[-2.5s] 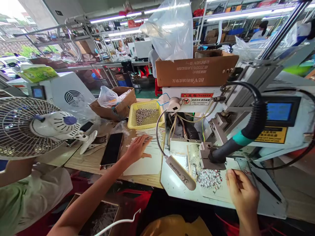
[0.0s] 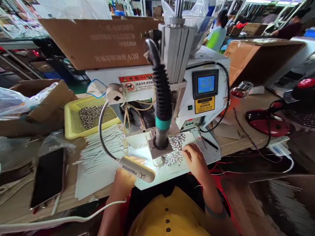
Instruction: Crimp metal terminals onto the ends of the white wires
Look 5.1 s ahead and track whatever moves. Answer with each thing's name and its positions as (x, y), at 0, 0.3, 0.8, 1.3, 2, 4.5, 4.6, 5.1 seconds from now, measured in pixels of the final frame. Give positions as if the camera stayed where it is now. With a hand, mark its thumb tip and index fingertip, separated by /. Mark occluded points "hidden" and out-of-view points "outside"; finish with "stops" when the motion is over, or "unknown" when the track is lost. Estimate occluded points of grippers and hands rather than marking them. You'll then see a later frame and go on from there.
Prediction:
left hand: (137, 168)/(143, 170) (148, 164)/(153, 171) (152, 159)/(154, 164) unknown
right hand: (184, 151)/(183, 154) (177, 154)/(174, 152) (162, 156)/(166, 161) stops

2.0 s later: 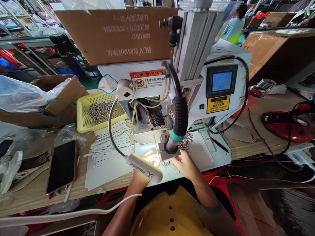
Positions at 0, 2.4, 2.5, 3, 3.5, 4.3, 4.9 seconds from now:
left hand: (158, 157)/(153, 169) (158, 157)/(160, 164) (158, 157)/(159, 165) (159, 157)/(160, 165) (159, 157)/(158, 167) (123, 169)/(125, 166) (122, 163)/(125, 160)
right hand: (166, 156)/(172, 160) (168, 154)/(172, 162) (168, 154)/(172, 162) (167, 155)/(172, 161) (167, 155)/(172, 162) (192, 154)/(191, 158) (188, 149)/(188, 151)

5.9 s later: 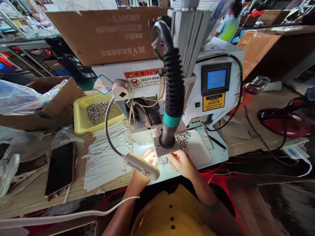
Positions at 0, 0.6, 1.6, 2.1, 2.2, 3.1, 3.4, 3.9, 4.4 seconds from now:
right hand: (166, 154)/(169, 161) (165, 155)/(170, 159) (189, 146)/(187, 146) (187, 149)/(186, 149) (186, 151)/(184, 151) (172, 154)/(173, 160) (165, 153)/(170, 161) stops

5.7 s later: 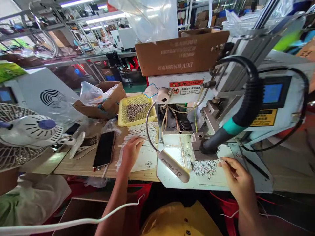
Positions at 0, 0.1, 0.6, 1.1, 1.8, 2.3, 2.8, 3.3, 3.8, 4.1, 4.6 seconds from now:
left hand: (143, 141)/(145, 140) (143, 145)/(147, 143) (182, 160)/(185, 164) unknown
right hand: (223, 163)/(222, 162) (221, 162)/(219, 158) (193, 160)/(196, 169) stops

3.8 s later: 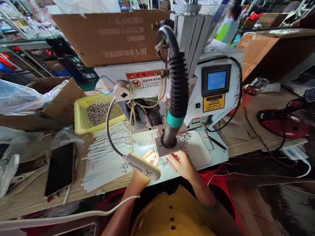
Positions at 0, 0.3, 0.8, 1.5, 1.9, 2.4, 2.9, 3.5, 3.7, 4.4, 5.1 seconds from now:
left hand: (157, 156)/(158, 164) (157, 157)/(155, 168) (159, 156)/(155, 169) (124, 169)/(123, 163) (118, 164)/(121, 160) (108, 156)/(113, 153) (157, 157)/(158, 164) (157, 158)/(158, 164) (157, 157)/(159, 164) (121, 167)/(126, 164) (119, 156)/(122, 156)
right hand: (166, 154)/(170, 161) (165, 155)/(170, 161) (165, 155)/(170, 160) (188, 154)/(186, 157) (191, 150)/(191, 150) (187, 154)/(186, 153) (166, 154)/(170, 161) (167, 156)/(170, 160) (166, 155)/(171, 160) (184, 153)/(182, 157) (191, 146)/(190, 145)

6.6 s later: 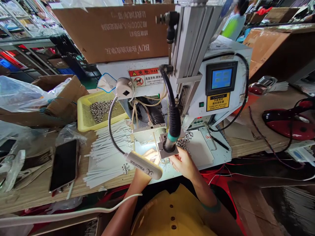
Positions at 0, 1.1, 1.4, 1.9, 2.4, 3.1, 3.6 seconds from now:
short white wire: hidden hidden hidden (104, 163) (108, 161) (111, 170) (157, 183)
left hand: (159, 155)/(155, 166) (121, 157)/(126, 155) (119, 154)/(124, 154) (117, 155)/(120, 153) (117, 156)/(119, 153) (123, 166)/(123, 166) (160, 183)/(158, 192)
right hand: (167, 154)/(172, 159) (189, 151)/(191, 150) (190, 151)/(190, 149) (188, 152)/(187, 154) (188, 152)/(187, 154) (185, 160)/(185, 164) (164, 191)/(161, 195)

